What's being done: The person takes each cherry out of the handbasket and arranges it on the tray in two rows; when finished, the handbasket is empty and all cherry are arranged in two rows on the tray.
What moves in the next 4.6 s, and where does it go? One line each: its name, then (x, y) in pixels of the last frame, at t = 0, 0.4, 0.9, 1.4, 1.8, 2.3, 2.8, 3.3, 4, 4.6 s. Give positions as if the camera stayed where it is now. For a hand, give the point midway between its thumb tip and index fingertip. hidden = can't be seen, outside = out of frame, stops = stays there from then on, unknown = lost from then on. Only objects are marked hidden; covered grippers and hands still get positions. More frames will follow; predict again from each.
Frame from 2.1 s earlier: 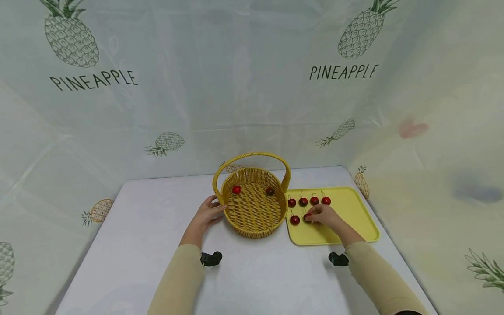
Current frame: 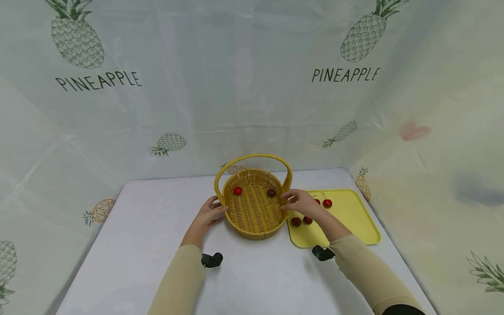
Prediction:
red cherry: (271, 192) (271, 192) (271, 192) (268, 193) (266, 193) (257, 198) (254, 198) (252, 202) (254, 206) (259, 210)
right hand: (283, 205) (272, 201) (264, 198) (261, 198) (261, 199) (260, 206) (255, 202) (252, 205) (255, 211) (259, 215)

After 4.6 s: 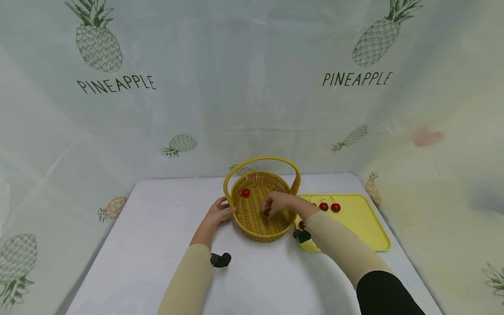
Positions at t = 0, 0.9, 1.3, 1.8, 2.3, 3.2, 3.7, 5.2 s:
red cherry: (267, 212) (286, 211) (300, 212) (314, 216) (323, 218) (327, 221) stops
right hand: (267, 217) (286, 216) (301, 216) (314, 218) (325, 219) (332, 223) stops

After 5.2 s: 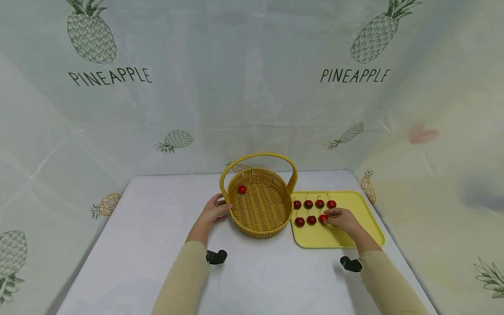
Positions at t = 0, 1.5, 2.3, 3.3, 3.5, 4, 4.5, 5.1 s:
right hand: (328, 220) (277, 202) (253, 195) (241, 195) (240, 195) (239, 195) (240, 196) (243, 196)

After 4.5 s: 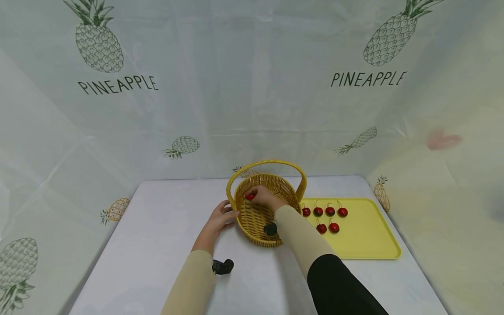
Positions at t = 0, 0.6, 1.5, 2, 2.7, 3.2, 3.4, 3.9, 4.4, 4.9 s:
red cherry: (250, 196) (253, 197) (265, 204) (278, 210) (303, 212) (318, 215) (323, 217) (335, 218) (344, 220) (349, 223)
right hand: (248, 202) (251, 202) (264, 210) (278, 215) (303, 215) (319, 218) (324, 219) (338, 219) (347, 222) (348, 225)

